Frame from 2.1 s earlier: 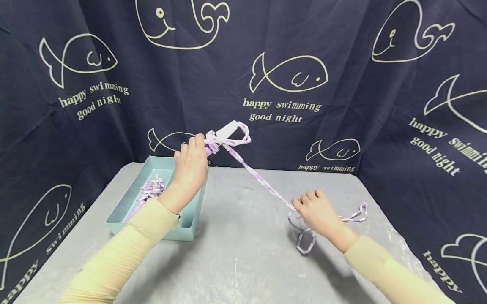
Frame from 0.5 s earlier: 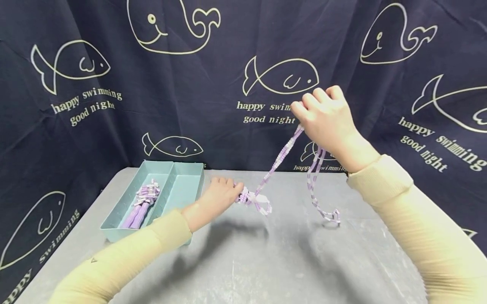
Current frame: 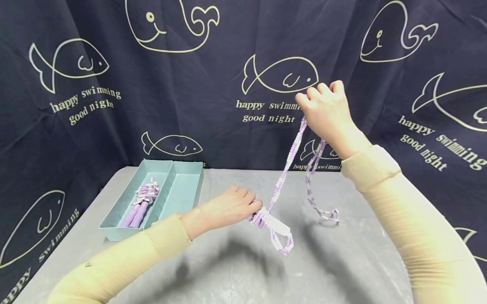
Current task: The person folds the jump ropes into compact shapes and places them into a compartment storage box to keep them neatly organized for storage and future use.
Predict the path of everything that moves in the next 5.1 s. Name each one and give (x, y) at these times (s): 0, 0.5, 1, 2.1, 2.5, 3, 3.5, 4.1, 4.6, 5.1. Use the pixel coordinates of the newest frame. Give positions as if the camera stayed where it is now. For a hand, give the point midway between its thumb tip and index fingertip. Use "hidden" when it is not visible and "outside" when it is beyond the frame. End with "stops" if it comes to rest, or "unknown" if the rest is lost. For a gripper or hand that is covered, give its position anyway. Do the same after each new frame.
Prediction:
purple and white beaded jump rope: (261, 218) (256, 212) (243, 184) (222, 151) (218, 156) (225, 172) (240, 192) (255, 217) (258, 225) (259, 225)
left hand: (253, 205) (252, 198) (239, 177) (212, 156) (208, 159) (215, 171) (227, 188) (246, 205) (246, 208) (247, 209)
right hand: (315, 97) (315, 121) (303, 145) (279, 184) (275, 189) (268, 186) (264, 163) (272, 140) (279, 144) (271, 161)

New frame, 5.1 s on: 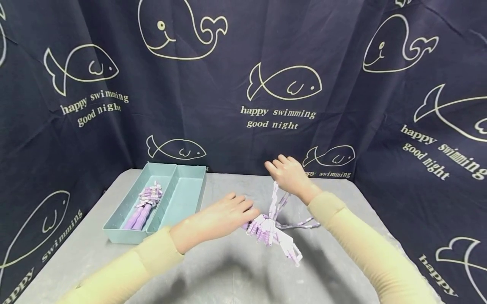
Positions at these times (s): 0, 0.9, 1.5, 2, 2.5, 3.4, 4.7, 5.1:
purple and white beaded jump rope: (263, 230) (255, 182) (232, 162) (222, 163) (223, 167) (243, 191) (263, 229) (264, 219)
left hand: (251, 213) (244, 181) (221, 168) (210, 171) (211, 175) (229, 192) (252, 209) (255, 204)
right hand: (275, 166) (279, 195) (279, 200) (282, 195) (283, 188) (277, 164) (284, 158) (290, 166)

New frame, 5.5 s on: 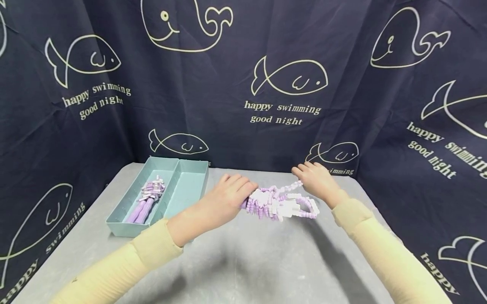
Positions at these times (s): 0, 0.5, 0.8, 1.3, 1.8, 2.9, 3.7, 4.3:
purple and white beaded jump rope: (266, 203) (258, 181) (251, 168) (245, 165) (237, 160) (249, 177) (272, 224) (284, 251)
left hand: (255, 191) (245, 177) (235, 170) (229, 162) (221, 162) (233, 177) (264, 204) (275, 223)
right hand: (305, 175) (296, 188) (295, 194) (300, 197) (296, 200) (274, 182) (277, 156) (287, 150)

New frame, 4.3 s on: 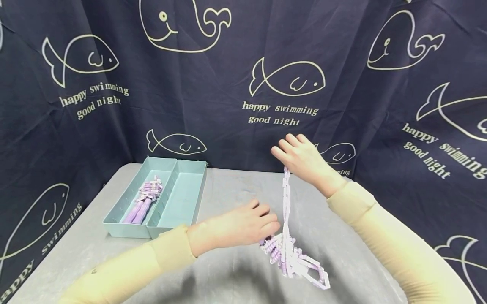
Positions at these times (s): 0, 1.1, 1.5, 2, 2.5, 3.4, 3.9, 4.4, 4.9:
purple and white beaded jump rope: (282, 251) (268, 189) (257, 164) (247, 161) (242, 167) (258, 189) (270, 199) (270, 207) (263, 197)
left hand: (273, 223) (255, 186) (243, 172) (232, 171) (228, 177) (241, 182) (252, 189) (254, 197) (247, 189)
right hand: (285, 151) (285, 178) (288, 186) (276, 203) (275, 208) (294, 182) (292, 186) (296, 189) (290, 186)

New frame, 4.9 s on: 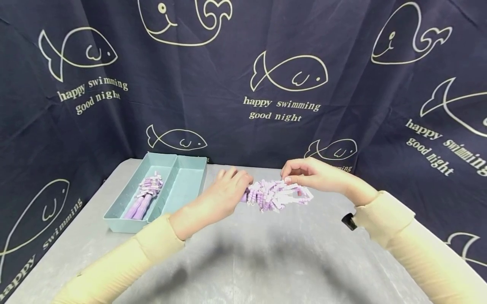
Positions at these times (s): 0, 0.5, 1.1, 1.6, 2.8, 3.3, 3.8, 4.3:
purple and white beaded jump rope: (264, 194) (261, 186) (265, 189) (262, 186) (263, 189) (263, 196) (264, 189) (254, 174)
left hand: (248, 186) (242, 183) (245, 185) (243, 183) (246, 192) (242, 196) (245, 181) (234, 175)
right hand: (291, 184) (292, 181) (293, 181) (290, 176) (289, 185) (293, 192) (292, 181) (285, 165)

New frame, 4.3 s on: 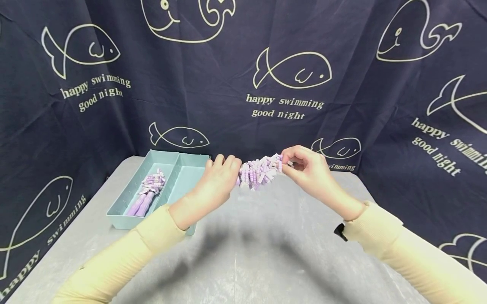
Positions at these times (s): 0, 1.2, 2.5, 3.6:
purple and white beaded jump rope: (256, 173) (256, 180) (209, 158) (189, 180)
left hand: (236, 174) (239, 173) (199, 167) (180, 184)
right hand: (287, 164) (302, 163) (305, 169) (287, 198)

